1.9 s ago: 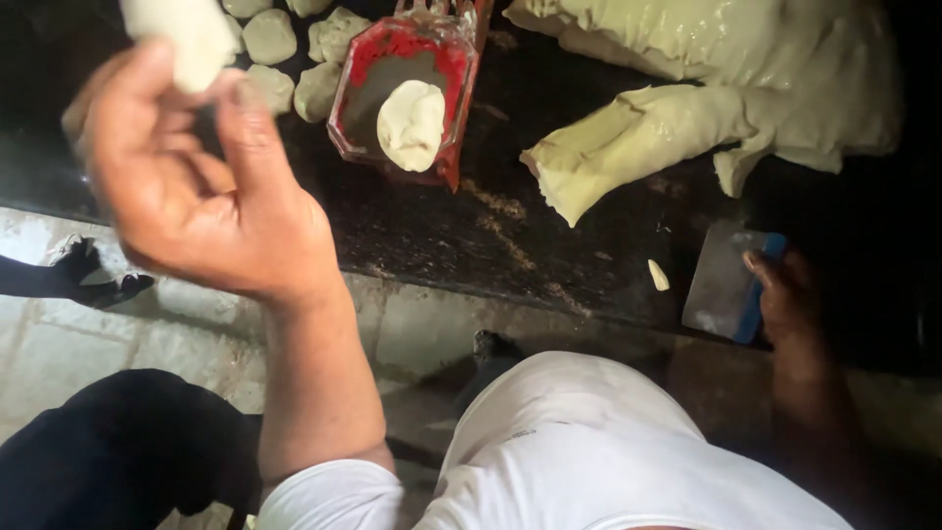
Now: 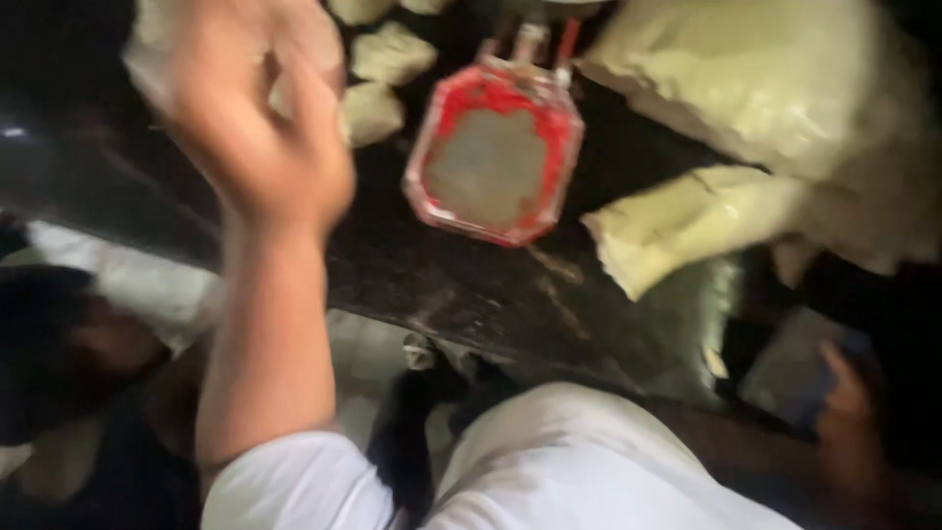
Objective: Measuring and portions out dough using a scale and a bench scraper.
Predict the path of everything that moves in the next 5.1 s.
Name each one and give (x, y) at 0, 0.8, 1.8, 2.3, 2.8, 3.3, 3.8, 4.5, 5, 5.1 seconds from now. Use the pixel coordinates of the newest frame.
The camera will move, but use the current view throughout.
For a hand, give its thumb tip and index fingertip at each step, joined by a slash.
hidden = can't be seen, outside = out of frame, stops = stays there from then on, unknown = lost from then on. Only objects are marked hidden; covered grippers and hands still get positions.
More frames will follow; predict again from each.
bench scraper with blue handle: (802, 368) (594, 146) (765, 377) (759, 384) (647, 266) (763, 362) (773, 364) (782, 369) (649, 172) (610, 244)
dough portion: hidden (595, 255) (461, 140) (461, 140) (461, 140) (465, 129) (462, 138) hidden hidden hidden
dough portion: hidden hidden hidden hidden hidden hidden hidden hidden (623, 247) (619, 275)
left hand: (288, 36)/(290, 53) (598, 288)/(577, 241) (598, 285)/(604, 261) (639, 299)/(650, 296) (611, 333)/(614, 320) (546, 183)/(537, 135) (469, 122)/(469, 115) (490, 78)/(504, 85) (650, 290)/(610, 213) (638, 285)/(596, 203)
right hand: (834, 389)/(825, 362) (602, 162)/(616, 140) (784, 348)/(775, 335) (775, 350)/(764, 342) (641, 237)/(650, 228) (794, 347)/(784, 333) (801, 335)/(789, 339) (817, 377)/(805, 342) (648, 177)/(656, 170) (615, 191)/(620, 184)

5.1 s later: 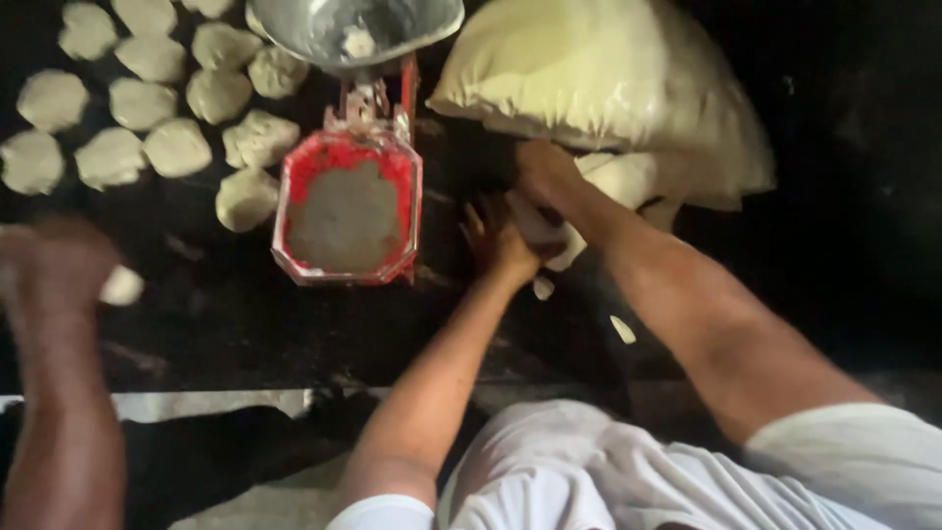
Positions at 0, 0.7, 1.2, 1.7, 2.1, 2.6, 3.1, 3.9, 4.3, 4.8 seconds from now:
bench scraper with blue handle: (536, 218) (567, 232) (669, 290) (674, 293) (669, 291) (554, 250) (619, 253) (574, 314) (531, 265) (696, 288)
dough portion: (553, 243) (548, 261) (334, 131) (350, 132) (371, 124) (497, 279) (367, 172) (344, 160) stops
small dough scrap: hidden hidden hidden hidden hidden hidden (516, 262) (512, 283) stops
left hand: (564, 245)/(506, 184) (544, 279)/(550, 268) (342, 125)/(333, 123) (369, 98)/(259, 61) (394, 165)/(354, 101) (497, 276)/(454, 231) (383, 197)/(351, 156) (505, 298)/(502, 286) (501, 315)/(498, 310) (377, 241)/(377, 241)
right hand: (524, 170)/(527, 162) (541, 214)/(556, 207) (676, 251)/(670, 253) (688, 256)/(678, 258) (684, 257)/(677, 256) (532, 227)/(544, 219) (621, 215)/(614, 213) (550, 287)/(555, 272) (505, 235)/(514, 224) (717, 263)/(707, 255)

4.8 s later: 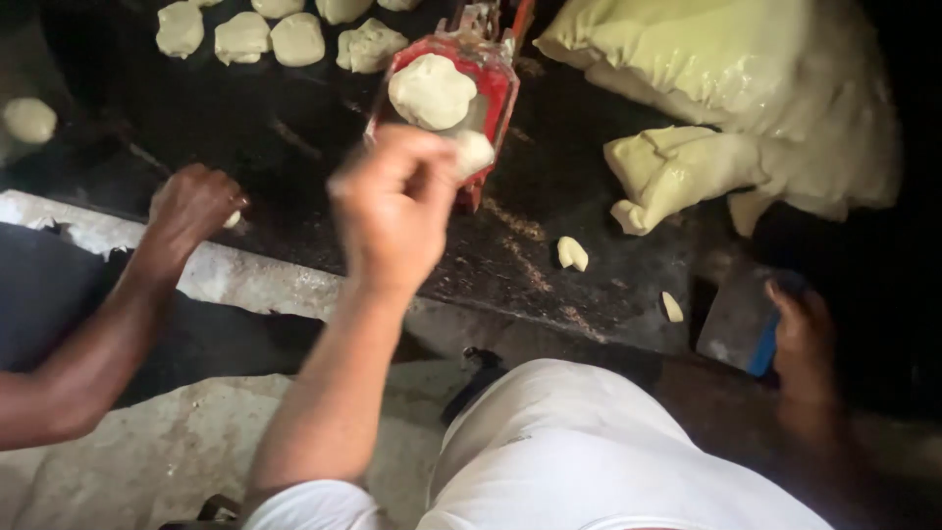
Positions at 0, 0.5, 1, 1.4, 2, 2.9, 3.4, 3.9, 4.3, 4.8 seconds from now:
bench scraper with blue handle: (748, 319) (746, 319) (754, 313) (768, 319) (701, 264) (585, 155) (637, 203) (729, 313) (721, 323) (578, 251)
dough portion: (431, 91) (431, 91) (453, 112) (381, 40) (310, 108) (310, 108) (310, 108) hidden hidden hidden
dough portion: hidden hidden hidden hidden hidden (561, 201) (557, 211) (426, 88) stops
small dough scrap: (571, 253) (571, 253) (571, 253) (571, 253) (571, 253) (571, 253) (571, 253) (571, 253) (571, 253) (547, 258)
left hand: (446, 162)/(446, 162) (429, 137)/(427, 135) (454, 111)/(443, 81) (378, 74)/(371, 45) (498, 274)/(502, 267) (559, 193)/(536, 151) (557, 185)/(524, 144) (367, 41)/(372, 14) (520, 218)/(524, 202) (537, 262)/(537, 255)
right hand: (778, 299)/(769, 288) (771, 288)/(765, 294) (776, 296)/(771, 284) (795, 316)/(783, 291) (715, 239)/(718, 232) (585, 149)/(598, 138) (627, 159)/(634, 164) (751, 287)/(745, 288) (737, 289)/(733, 281) (565, 222)/(574, 202)

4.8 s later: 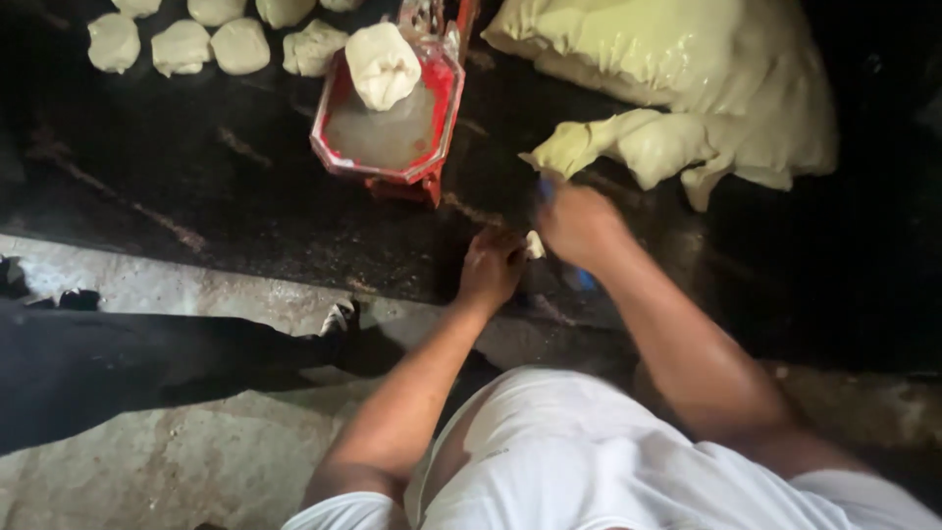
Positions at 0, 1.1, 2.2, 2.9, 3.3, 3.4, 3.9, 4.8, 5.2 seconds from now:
bench scraper with blue handle: (562, 236) (726, 294) (735, 285) (618, 132) (635, 193) (672, 219) (697, 299) (707, 293) (696, 288)
dough portion: (383, 65) (484, 172) outside (311, 37) stops
dough portion: hidden hidden hidden (572, 176) (537, 181) (459, 146) (391, 99) stops
thin dough sliver: (643, 286) (643, 286) (643, 286) (643, 286) (643, 286) (643, 286) (643, 286) (656, 321) (383, 36)
left hand: (523, 250)/(522, 243) (492, 223)/(465, 172) (298, 49)/(305, 37) (557, 167)/(536, 137) (507, 148)/(512, 132) (430, 105)/(434, 88) (541, 243)/(541, 238) (640, 299)/(636, 299) (388, 67)/(378, 47)
right hand: (547, 207)/(554, 186) (758, 292)/(742, 266) (763, 287)/(749, 254) (603, 109)/(616, 102) (635, 154)/(632, 154) (681, 179)/(674, 175) (717, 264)/(707, 258) (733, 260)/(722, 256) (724, 257)/(713, 253)

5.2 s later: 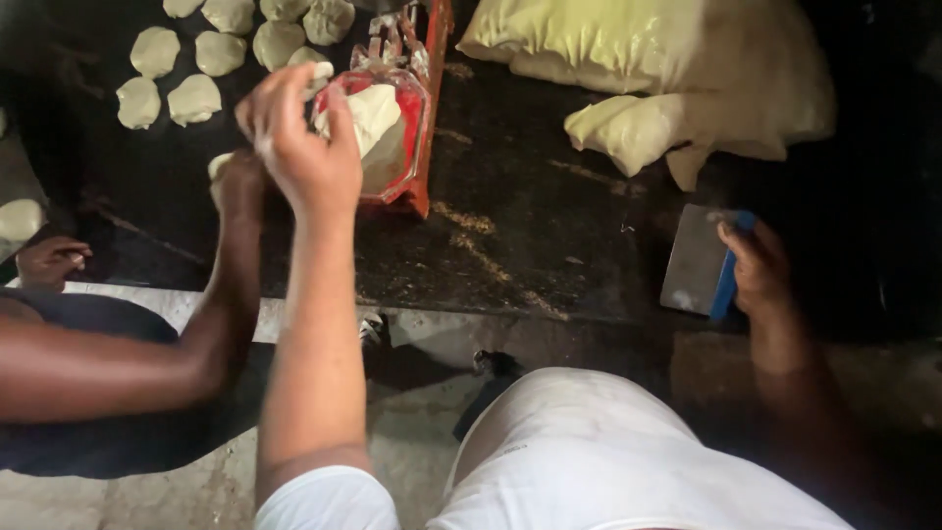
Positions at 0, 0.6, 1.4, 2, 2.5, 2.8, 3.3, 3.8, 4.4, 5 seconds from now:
bench scraper with blue handle: (705, 262) (706, 270) (739, 250) (736, 248) (674, 91) (638, 156) (687, 121) (688, 243) (704, 257) (695, 248)
dough portion: (365, 116) (389, 114) (563, 219) (247, 66) (234, 100) stops
dough portion: hidden hidden hidden hidden hidden (612, 138) (609, 174) (415, 157) (357, 123) (560, 208)
left hand: (339, 98)/(327, 82) (379, 109)/(383, 97) (549, 210)/(561, 192) (234, 104)/(242, 83) (508, 153)/(498, 133) (624, 152)/(593, 108) (585, 205)/(598, 182) (376, 148)/(379, 131) (305, 94)/(279, 61) (530, 216)/(527, 181)
right hand: (729, 226)/(719, 224) (729, 234)/(716, 228) (763, 237)/(752, 215) (752, 214)/(753, 223) (681, 61)/(696, 28) (639, 99)/(646, 101) (677, 84)/(691, 80) (705, 212)/(696, 202) (724, 223)/(716, 221) (704, 219)/(701, 208)

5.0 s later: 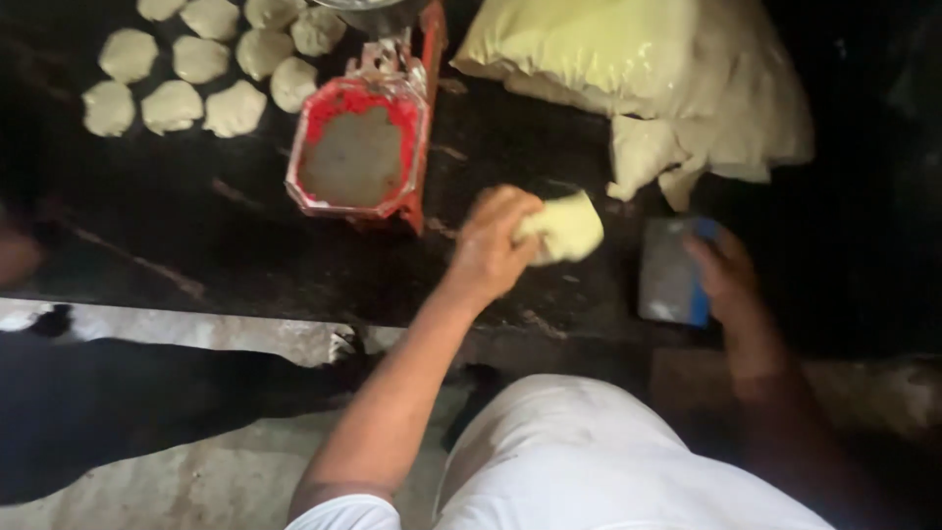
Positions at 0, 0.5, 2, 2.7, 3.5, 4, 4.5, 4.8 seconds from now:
bench scraper with blue handle: (677, 271) (596, 247) (666, 225) (700, 256) (698, 250) (676, 162) (678, 221) (700, 272)
dough portion: (561, 230) (569, 276) (385, 115) (409, 131) (263, 123) stops
dough portion: hidden hidden hidden hidden hidden (639, 160) (537, 155) (369, 83)
left hand: (530, 236)/(530, 201) (568, 290)/(555, 247) (534, 277)/(528, 272) (410, 147)/(392, 108) (160, 64)/(207, 64) (620, 192)/(610, 184) (542, 140)/(511, 105) (370, 96)/(338, 59)
right hand: (686, 244)/(683, 233) (591, 216)/(600, 206) (672, 191)/(672, 173) (715, 229)/(713, 222) (732, 255)/(711, 225) (677, 99)/(686, 101) (679, 180)/(669, 172) (709, 231)/(703, 223)

